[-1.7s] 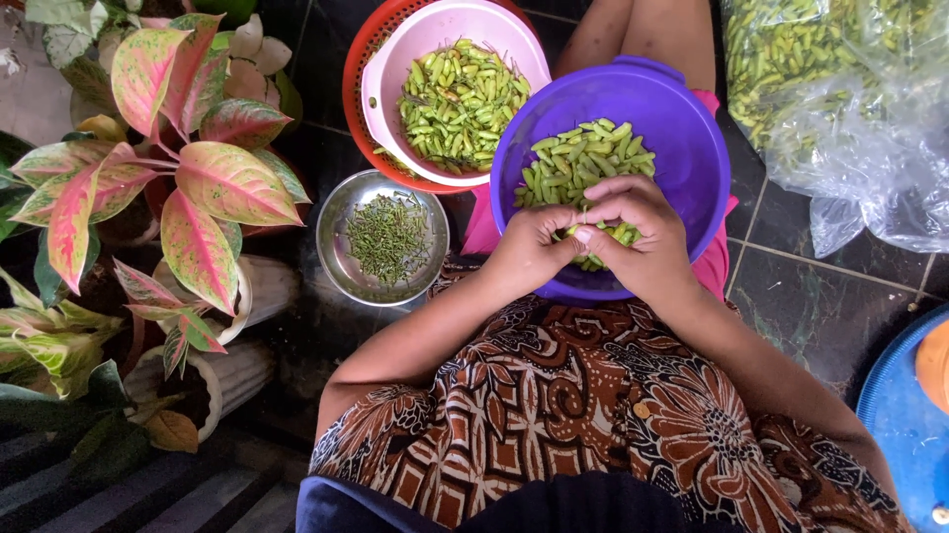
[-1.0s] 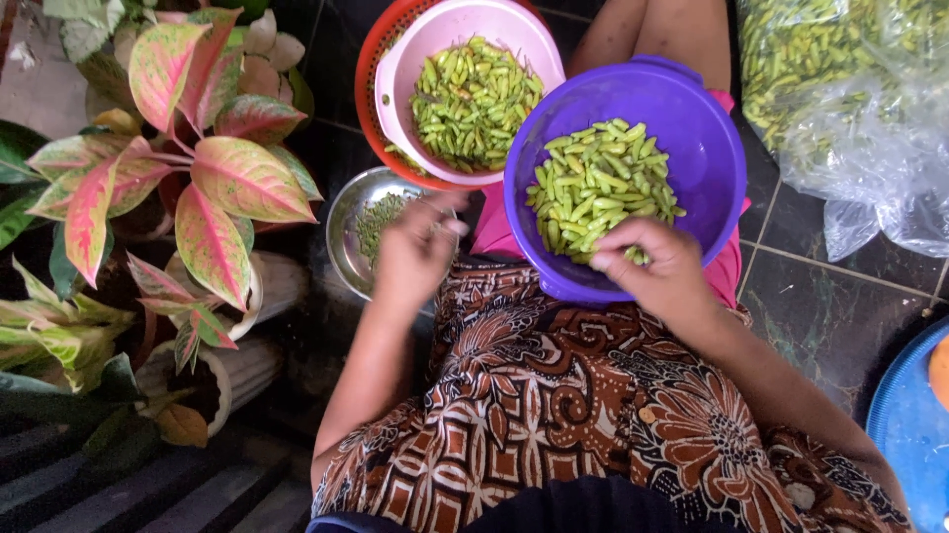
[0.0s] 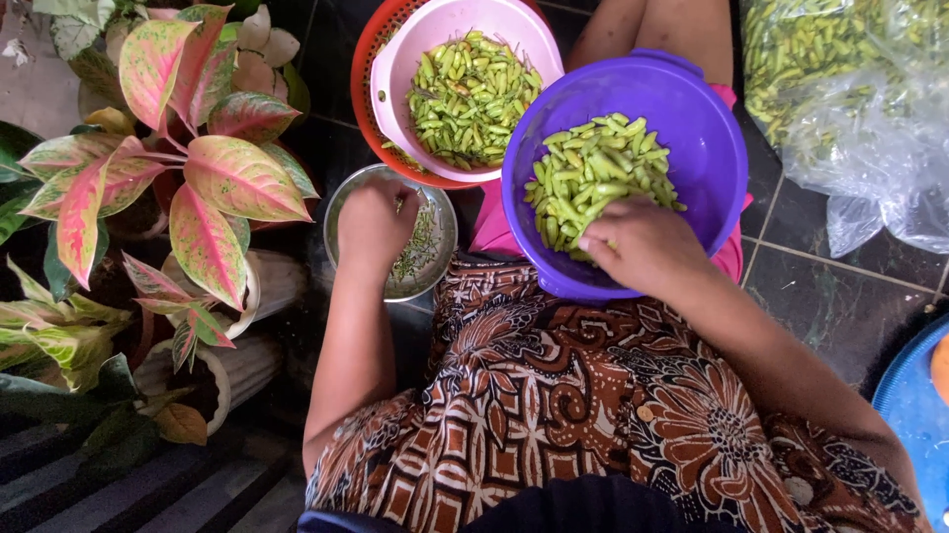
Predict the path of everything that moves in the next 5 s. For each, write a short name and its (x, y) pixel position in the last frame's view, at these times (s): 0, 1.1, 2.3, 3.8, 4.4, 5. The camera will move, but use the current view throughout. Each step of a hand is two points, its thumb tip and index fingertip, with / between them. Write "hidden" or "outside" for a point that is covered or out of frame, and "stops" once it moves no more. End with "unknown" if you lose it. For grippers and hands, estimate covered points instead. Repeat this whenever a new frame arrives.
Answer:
yellow-orange chili: hidden hidden hidden (444, 40) (549, 145) (589, 192)
left hand: (415, 199)/(407, 201) (456, 58)/(451, 56) (583, 205)/(580, 196) (450, 54)/(457, 42) (558, 160)/(574, 147) (606, 194)/(610, 200)
right hand: (594, 240)/(597, 240) (609, 226)/(608, 200) (638, 195)/(628, 182) (638, 231)/(639, 215) (610, 197)/(618, 164) (626, 190)/(617, 184)

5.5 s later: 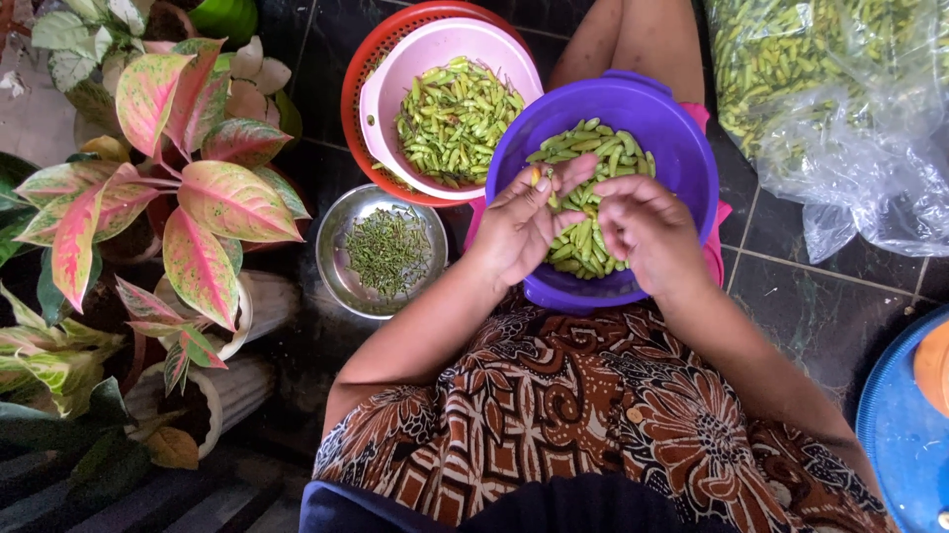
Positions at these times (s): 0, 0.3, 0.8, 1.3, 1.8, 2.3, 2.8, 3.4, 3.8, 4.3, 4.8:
yellow-orange chili: (534, 176) (554, 192) (542, 202) (521, 208) (500, 215) hidden hidden (587, 221) (594, 219) (584, 238) (596, 218)
small green chili: hidden (573, 214) (615, 214) (622, 201) hidden hidden hidden hidden hidden hidden hidden
left hand: (549, 178)/(554, 190) (565, 193)/(573, 201) (558, 202)/(564, 207) (387, 251)/(383, 247) (491, 231)/(514, 204) (560, 235)/(577, 220) (544, 215)/(548, 222) (584, 235)/(579, 210) (571, 236)/(568, 222) (564, 243)/(568, 246) (379, 218)/(377, 204)
right hand: (612, 210)/(601, 190) (563, 226)/(572, 219) (625, 210)/(610, 226) (637, 206)/(626, 202) (565, 241)/(560, 228) (576, 222)/(573, 234) (621, 203)/(614, 207) (587, 239)/(588, 214) (599, 227)/(604, 212) (599, 237)/(589, 229) (607, 230)/(606, 213)

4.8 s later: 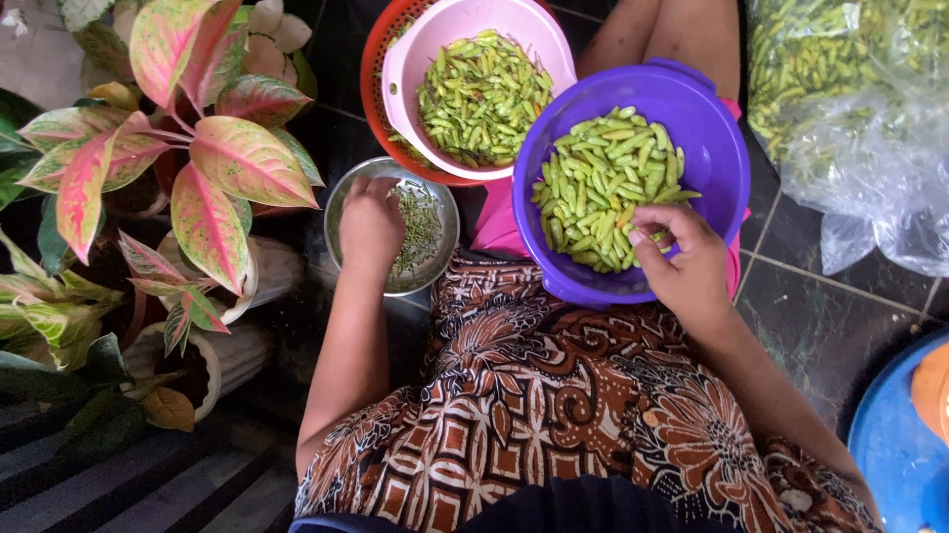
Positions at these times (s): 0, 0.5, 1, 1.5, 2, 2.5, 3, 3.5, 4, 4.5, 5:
small green chili: hidden hidden hidden hidden hidden (452, 82) (596, 183) (614, 205) (629, 213) (633, 213) hidden
small green chili: hidden hidden hidden hidden hidden hidden (584, 179) (599, 200) (596, 206) (552, 207) hidden
left hand: (396, 200)/(395, 186) (464, 158)/(471, 68) (485, 47)/(459, 3) (482, 136)/(466, 125) (463, 103)/(462, 98) (453, 76)/(466, 75) (587, 184)/(599, 192) (601, 206)/(613, 212) (607, 211)/(618, 210) (567, 215)/(575, 210) (402, 231)/(414, 233)
right hand: (633, 233)/(634, 216) (640, 243)/(642, 220) (644, 238)/(645, 219) (648, 235)/(651, 218) (647, 236)/(650, 218) (639, 237)/(642, 215) (606, 218)/(612, 211) (629, 207)/(633, 183) (638, 204)/(640, 194) (651, 202)/(647, 198) (642, 219)/(643, 205)

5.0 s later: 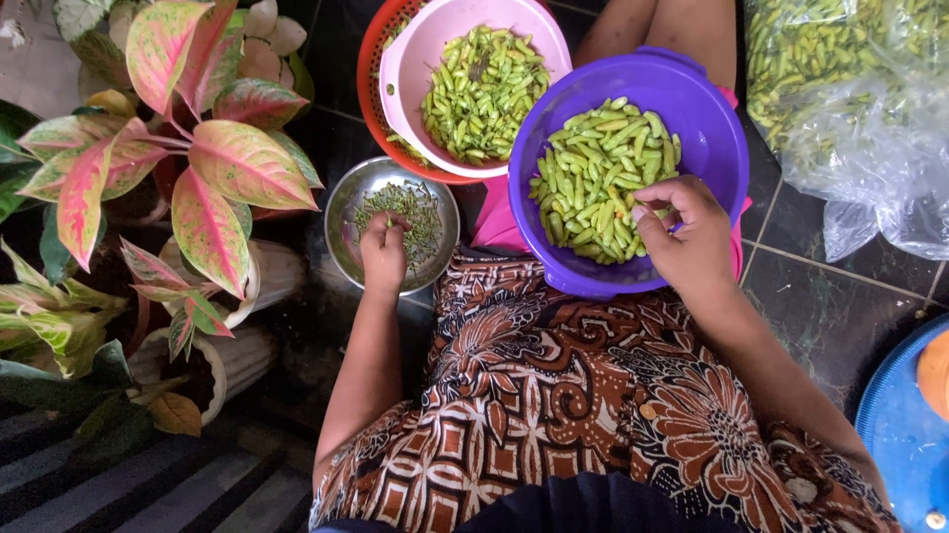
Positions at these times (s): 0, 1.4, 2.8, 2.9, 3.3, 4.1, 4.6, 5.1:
handful of green chilies: hidden hidden (416, 93) (420, 92) (481, 117) (615, 209) (570, 245) (568, 231)
left hand: (397, 228)/(409, 229) (533, 233)/(535, 233) (398, 65)/(425, 71) (405, 72)/(438, 69) (488, 106)/(508, 91) (597, 209)/(607, 218) (594, 211)/(606, 223) (576, 204)/(597, 213)
right hand: (638, 210)/(638, 196) (590, 249)/(597, 263) (615, 234)/(615, 208) (615, 234)/(616, 208) (627, 225)/(620, 202) (631, 208)/(639, 199) (657, 196)/(645, 206) (623, 210)/(623, 190)

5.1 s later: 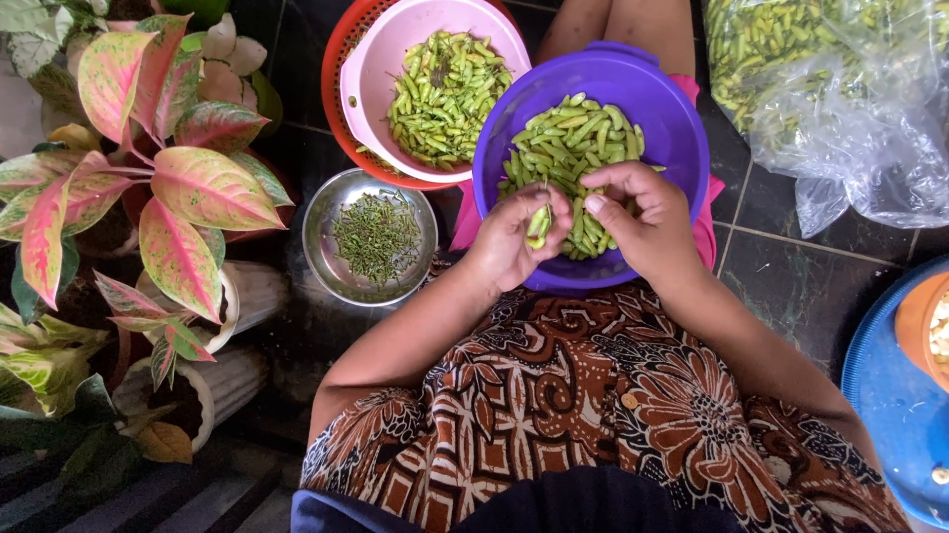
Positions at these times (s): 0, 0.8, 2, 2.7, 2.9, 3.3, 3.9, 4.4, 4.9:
handful of green chilies: (538, 225) (543, 211) hidden (517, 192) (545, 202) (562, 209) hidden hidden hidden
small green chili: hidden hidden hidden hidden hidden hidden hidden (413, 217) (544, 218)
left hand: (543, 198)/(564, 205) (542, 188)/(577, 168) (389, 223)/(395, 205) (422, 165)/(524, 127) (458, 161)/(554, 138) (561, 198)/(571, 189) (449, 211)/(451, 215) (405, 199)/(400, 176) (535, 213)/(535, 205)
right hand: (588, 200)/(586, 180) (545, 213)/(554, 205) (598, 220)/(588, 200) (547, 214)/(526, 192) (563, 208)/(548, 195) (579, 201)/(571, 183) (608, 190)/(606, 182) (566, 222)/(546, 206) (542, 226)/(564, 231)

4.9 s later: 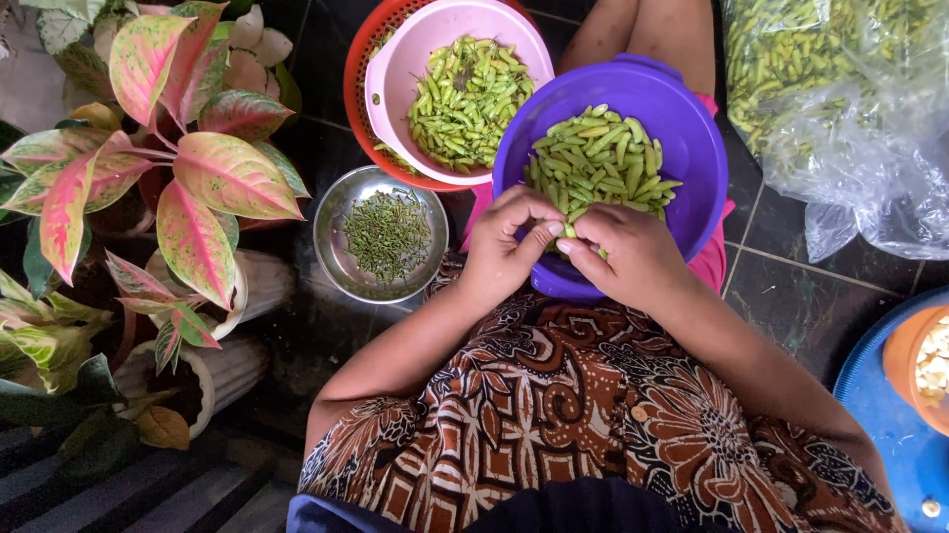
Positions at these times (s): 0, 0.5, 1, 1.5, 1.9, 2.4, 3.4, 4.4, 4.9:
small green chili: (569, 231) (551, 274) hidden hidden hidden hidden hidden hidden hidden
handful of green chilies: hidden hidden hidden hidden hidden (561, 192) (616, 221) (606, 233) (606, 245)
left hand: (562, 226)/(562, 218) (550, 262)/(542, 272) (396, 222)/(375, 207) (430, 94)/(428, 96) (427, 78)/(427, 79) (556, 167)/(572, 163) (609, 232)/(609, 229) (584, 226)/(584, 227) (591, 248)/(592, 244)
right hand: (567, 238)/(587, 246) (548, 281)/(574, 283) (638, 247)/(630, 244) (636, 256)/(634, 246) (634, 251)/(631, 243) (602, 228)/(601, 204) (635, 207)/(631, 201) (622, 233)/(627, 239) (621, 239)/(629, 240)

